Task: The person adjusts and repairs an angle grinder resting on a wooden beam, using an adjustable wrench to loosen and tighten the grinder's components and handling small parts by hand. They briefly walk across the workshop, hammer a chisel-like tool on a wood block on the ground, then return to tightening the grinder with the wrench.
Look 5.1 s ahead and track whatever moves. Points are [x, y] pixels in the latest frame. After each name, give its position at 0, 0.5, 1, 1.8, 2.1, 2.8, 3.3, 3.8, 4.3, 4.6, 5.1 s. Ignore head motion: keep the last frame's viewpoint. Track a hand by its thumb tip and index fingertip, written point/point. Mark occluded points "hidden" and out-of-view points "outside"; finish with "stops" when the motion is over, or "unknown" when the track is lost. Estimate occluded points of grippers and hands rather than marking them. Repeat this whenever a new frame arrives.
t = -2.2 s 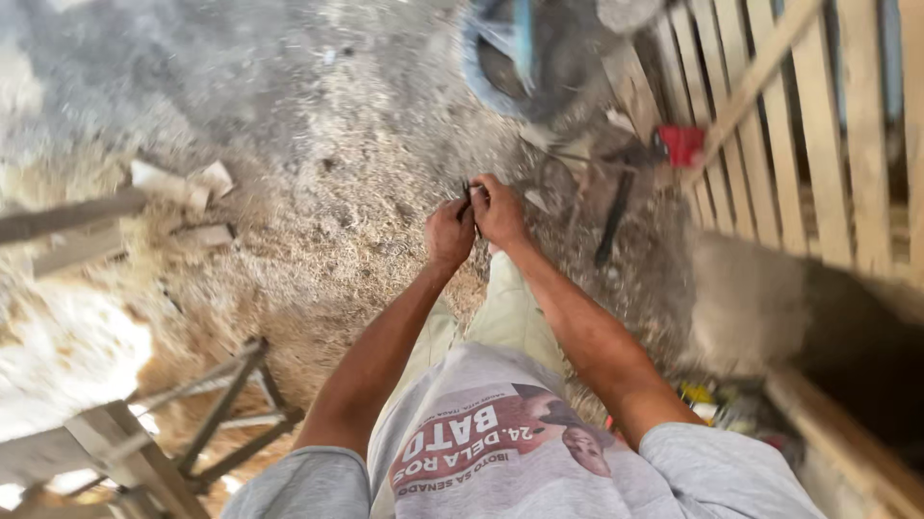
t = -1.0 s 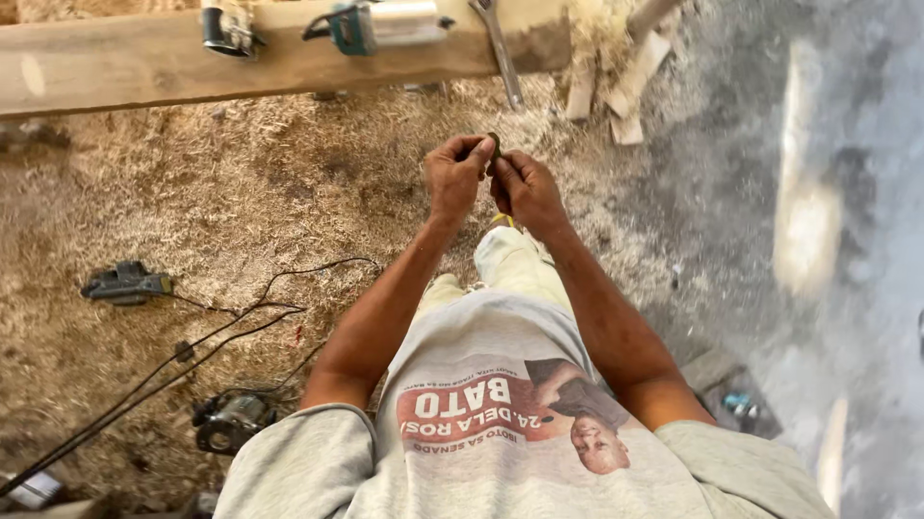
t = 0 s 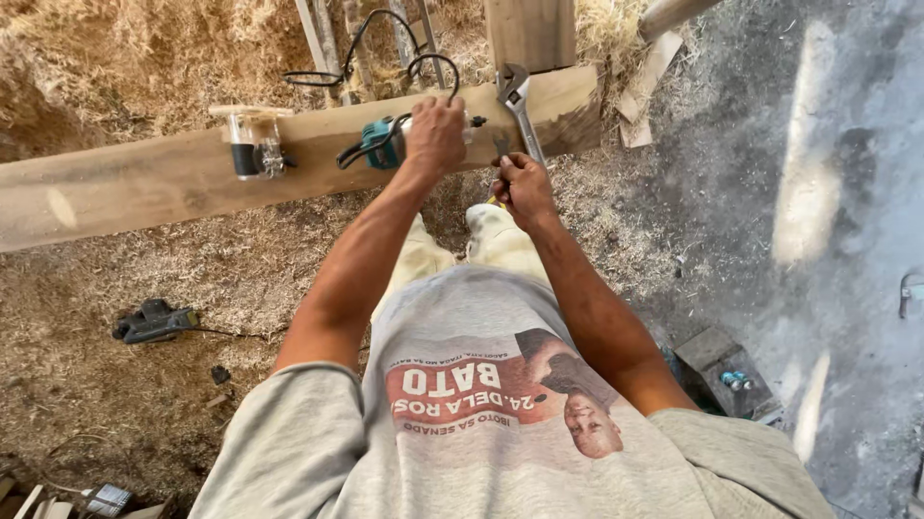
teal and silver corded grinder (trim router): [407, 138] [453, 96] [428, 116] [379, 123] [382, 117] [391, 124] [394, 135] [397, 142] [396, 146] [401, 146] [407, 138]
small dark flat spanner: [502, 150] [477, 110] [440, 130] [405, 125] [406, 125] [410, 176] [405, 193] hidden hidden hidden [405, 165]
silver adjustable wrench: [524, 120] [524, 120] [524, 120] [524, 120] [524, 120] [524, 120] [524, 120] [522, 93] [502, 135] [506, 144] [481, 180]
left hand: [456, 128]/[460, 99] [477, 100]/[439, 57] [447, 124]/[413, 85] [427, 129]/[376, 71] [430, 127]/[378, 62] [418, 124]/[387, 74] [414, 141]/[381, 95] [408, 153]/[383, 110] [409, 159]/[388, 111] [413, 157]/[392, 111] [378, 134]/[395, 106]
right hand: [500, 150]/[491, 157] [479, 112]/[474, 122] [440, 132]/[442, 141] [408, 120]/[403, 140] [402, 118]/[398, 137] [397, 143]/[388, 155] [405, 182]/[400, 178] [517, 144]/[529, 94] [500, 162]/[498, 134] [488, 173]/[474, 151] [451, 164]/[461, 193]

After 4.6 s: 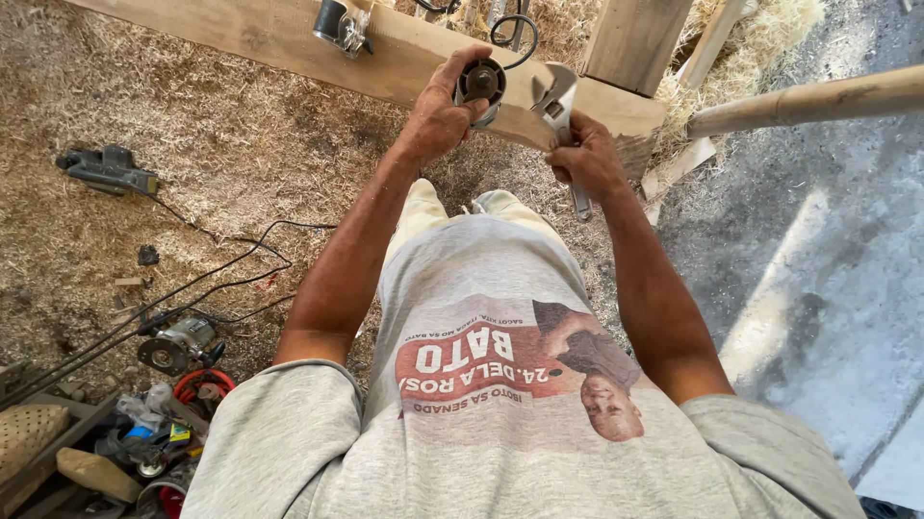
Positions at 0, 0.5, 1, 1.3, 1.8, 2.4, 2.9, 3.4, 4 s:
teal and silver corded grinder (trim router): [481, 85] [491, 80] [500, 81] [505, 87] [500, 91] stops
small dark flat spanner: hidden [476, 104] [486, 119] hidden hidden hidden hidden hidden [471, 156]
silver adjustable wrench: [564, 138] [531, 157] [528, 163] [529, 164] [533, 165] [531, 158] [532, 170] stops
left hand: [485, 102]/[491, 48] [469, 61]/[494, 46] [485, 75]/[502, 54] [491, 81]/[513, 62] [483, 90]/[477, 72] [481, 107]/[468, 88] [482, 121]/[474, 77] [483, 114]/[484, 65] [481, 128]/[476, 65]
right hand: [544, 149]/[540, 126] [520, 122]/[513, 156] [517, 104]/[509, 157] [522, 111]/[513, 158] [517, 123]/[512, 138] [511, 119]/[530, 82] [515, 129]/[531, 97] stops

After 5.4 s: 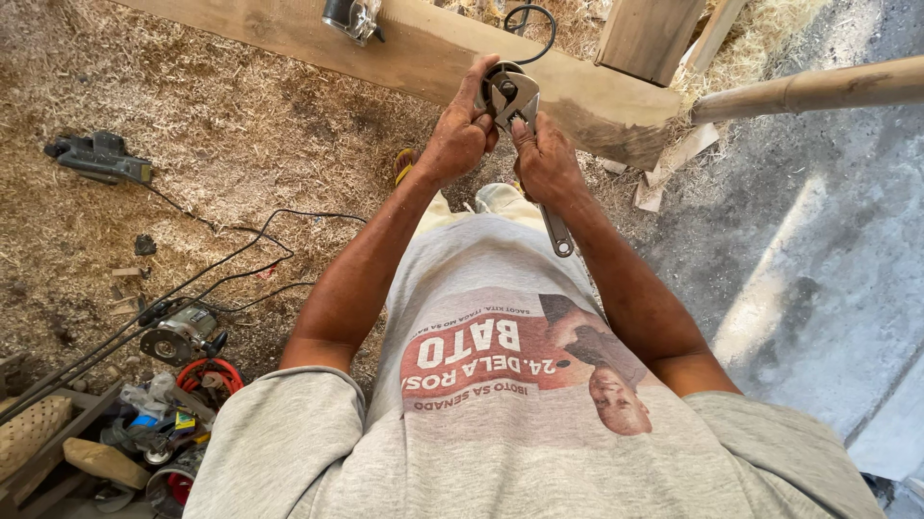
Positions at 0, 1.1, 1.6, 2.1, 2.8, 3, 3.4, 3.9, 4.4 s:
teal and silver corded grinder (trim router): [501, 84] [506, 82] [507, 78] [514, 83] [532, 108] [534, 108] [541, 112] [538, 113] [526, 103]
silver adjustable wrench: [536, 166] [543, 165] [542, 171] [532, 183] [541, 199] [543, 198] [542, 198] [541, 197] [530, 186]
left hand: [483, 122]/[495, 57] [502, 75]/[510, 55] [482, 68]/[495, 54] [476, 80]/[501, 63] [519, 108]/[522, 89] [518, 109]/[522, 91] [532, 113]/[533, 96] [527, 118]/[525, 99] [519, 107]/[518, 90]
right hand: [515, 119]/[524, 137] [521, 135]/[518, 145] [528, 130]/[518, 140] [520, 141]/[513, 171] [541, 156]/[526, 183] [543, 163]/[536, 177] [546, 162]/[535, 179] [536, 169]/[549, 180] [561, 176]/[518, 186]

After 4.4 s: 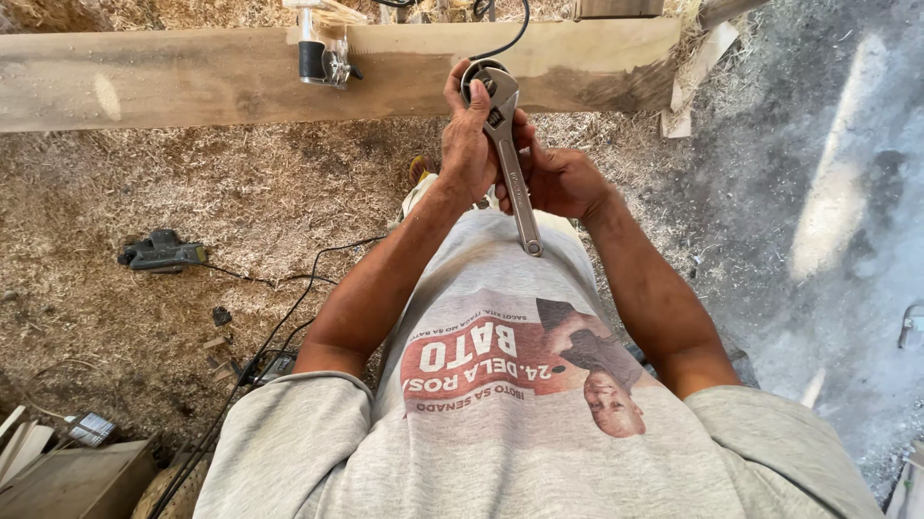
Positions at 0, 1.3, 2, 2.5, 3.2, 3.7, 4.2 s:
teal and silver corded grinder (trim router): [481, 76] [467, 80] [444, 75] [440, 82] [433, 94] stops
silver adjustable wrench: [511, 161] [502, 161] [488, 153] [482, 159] [476, 170] [480, 169] [488, 162]
left hand: [471, 84]/[470, 64] [446, 105]/[446, 74] [449, 123]/[500, 117] [451, 138]/[489, 139] [448, 155]/[480, 154] [450, 151]/[483, 149] [418, 127]/[479, 125]
right hand: [539, 140]/[498, 165] [515, 145]/[495, 174] [504, 143]/[482, 177] [493, 153]/[487, 187] [482, 167]/[488, 200] [504, 160]/[477, 183] [494, 177]/[494, 157]

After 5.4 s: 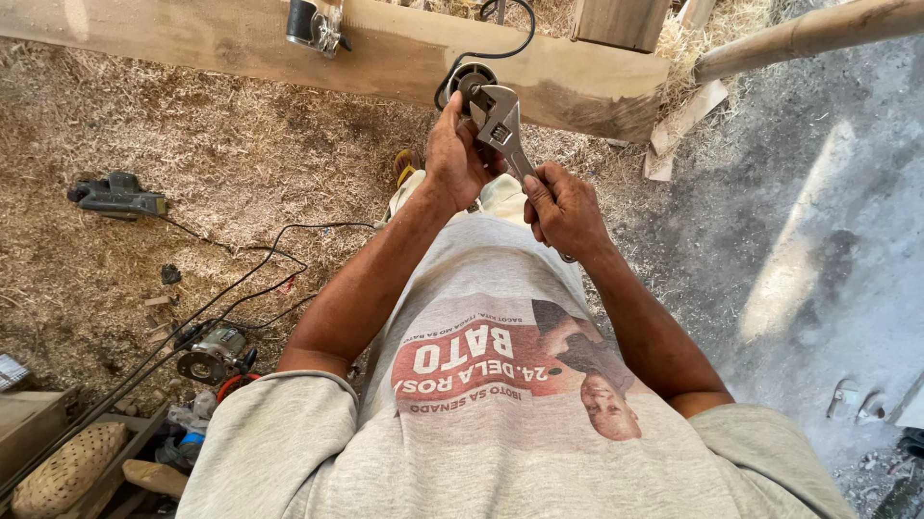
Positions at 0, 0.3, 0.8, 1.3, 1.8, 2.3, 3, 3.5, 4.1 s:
small dark flat spanner: [478, 120] [475, 133] [476, 138] [471, 137] [471, 138] [469, 137] [474, 151] [476, 147] [479, 142]
silver adjustable wrench: [525, 170] [526, 166] [536, 156] [532, 154] [533, 151] [519, 154] [520, 164] [520, 174] [535, 168]
left hand: [452, 96]/[499, 117] [456, 98]/[493, 127] [460, 99]/[494, 136] [449, 93]/[492, 138] [452, 93]/[491, 147] [441, 88]/[479, 143] [434, 87]/[492, 135] [447, 83]/[478, 126] [465, 79]/[491, 125]
right hand: [528, 179]/[526, 192] [527, 174]/[526, 187] [539, 163]/[545, 176] [531, 159]/[531, 168] [528, 162]/[533, 164] [505, 148]/[505, 150] [508, 159]/[507, 164] [509, 168]/[511, 172] [526, 161]/[526, 170]

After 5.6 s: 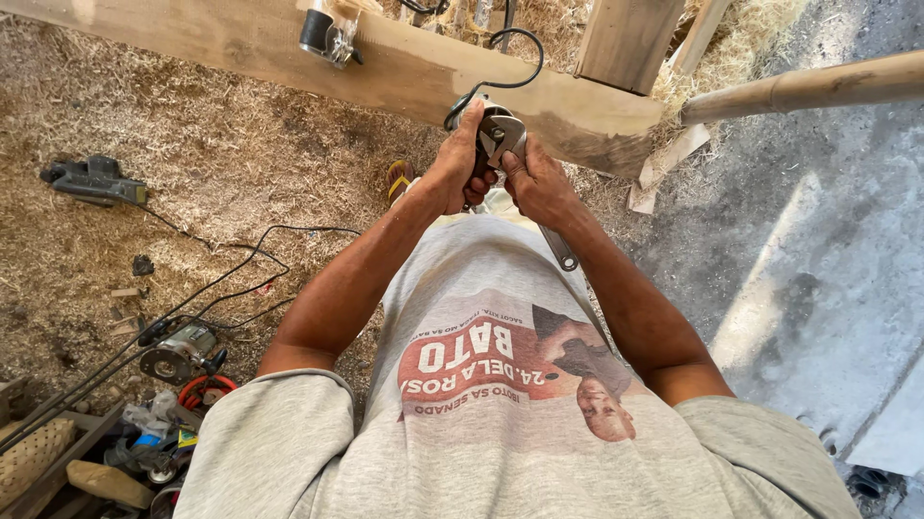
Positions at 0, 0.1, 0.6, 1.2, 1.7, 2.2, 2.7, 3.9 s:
teal and silver corded grinder (trim router): [488, 120] [488, 120] [487, 121] [491, 167] [483, 185] [498, 163] [484, 150] [503, 92]
silver adjustable wrench: [533, 190] [532, 190] [531, 186] [520, 195] [521, 216] [582, 215] [536, 214] [561, 103]
left hand: [474, 100]/[491, 160] [473, 98]/[489, 157] [512, 169]/[494, 82] [505, 212]/[499, 143] [495, 247]/[522, 183] [491, 211]/[507, 134] [495, 196]/[495, 124] [506, 138]/[505, 56]
right hand: [506, 154]/[510, 152] [503, 154]/[510, 152] [507, 145]/[516, 153] [511, 198]/[520, 185] [530, 231]/[530, 209] [546, 186]/[544, 178] [504, 179]/[508, 185] [554, 80]/[574, 64]

